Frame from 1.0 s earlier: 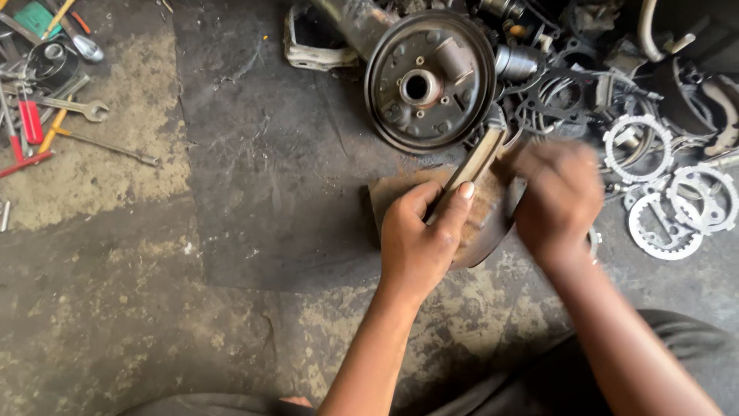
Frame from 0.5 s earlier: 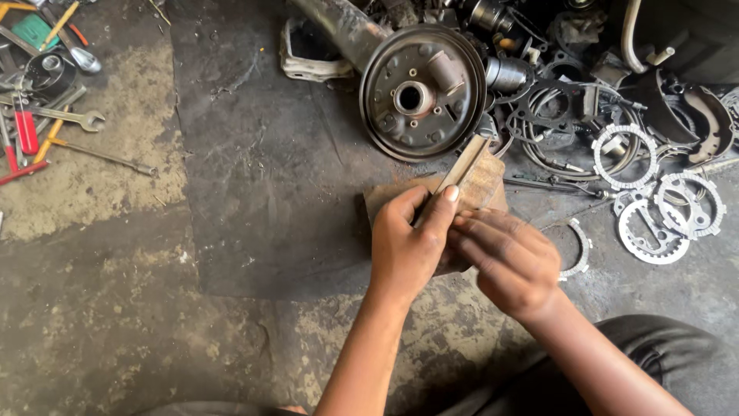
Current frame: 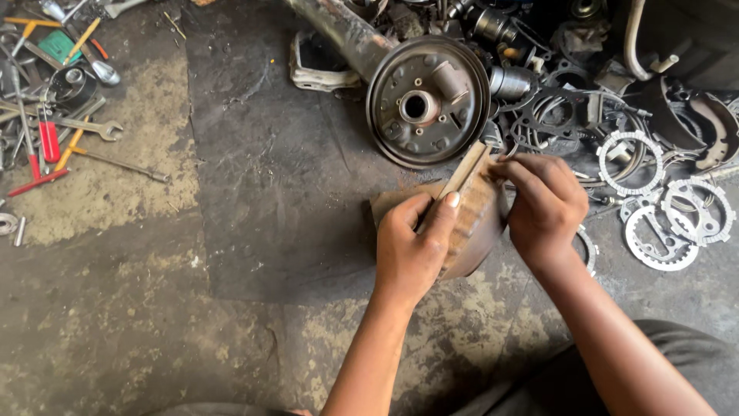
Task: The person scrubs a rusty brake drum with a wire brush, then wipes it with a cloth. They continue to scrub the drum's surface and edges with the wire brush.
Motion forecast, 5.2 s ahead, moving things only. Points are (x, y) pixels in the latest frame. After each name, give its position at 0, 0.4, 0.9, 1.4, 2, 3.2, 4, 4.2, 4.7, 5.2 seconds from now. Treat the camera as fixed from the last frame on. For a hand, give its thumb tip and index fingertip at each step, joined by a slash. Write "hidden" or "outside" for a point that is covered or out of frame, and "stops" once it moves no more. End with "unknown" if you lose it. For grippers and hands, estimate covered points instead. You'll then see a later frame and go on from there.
rusty finned brake drum: (471, 213) (467, 214) (459, 212) (466, 208) (473, 218) (463, 213) (456, 215) (457, 206) (459, 214) (458, 215)
small wire brush: (498, 166) (506, 191) (484, 194) (499, 162) (502, 165) (483, 187) (472, 190) (454, 214) (488, 189) (483, 199)
left hand: (452, 195)/(440, 229) (447, 191)/(443, 221) (437, 193)/(437, 219) (439, 186)/(432, 215) (447, 197)/(448, 221) (445, 191)/(436, 215) (440, 193)/(433, 227) (438, 194)/(444, 214) (432, 190)/(430, 224) (437, 192)/(441, 218)
right hand: (498, 177)/(501, 173) (497, 188)/(496, 187) (477, 200)/(474, 201) (508, 165)/(498, 164) (507, 179)/(501, 168) (495, 196)/(477, 197) (468, 208)/(470, 198) (465, 228)/(458, 216) (488, 192)/(476, 187) (481, 196)/(476, 194)

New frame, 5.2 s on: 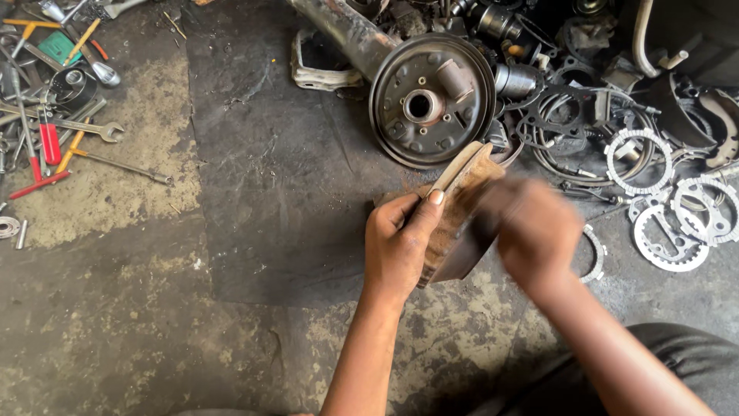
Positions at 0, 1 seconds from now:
small wire brush: (485, 199) (489, 175)
right hand: (483, 195)/(478, 194) (498, 177)/(490, 174)

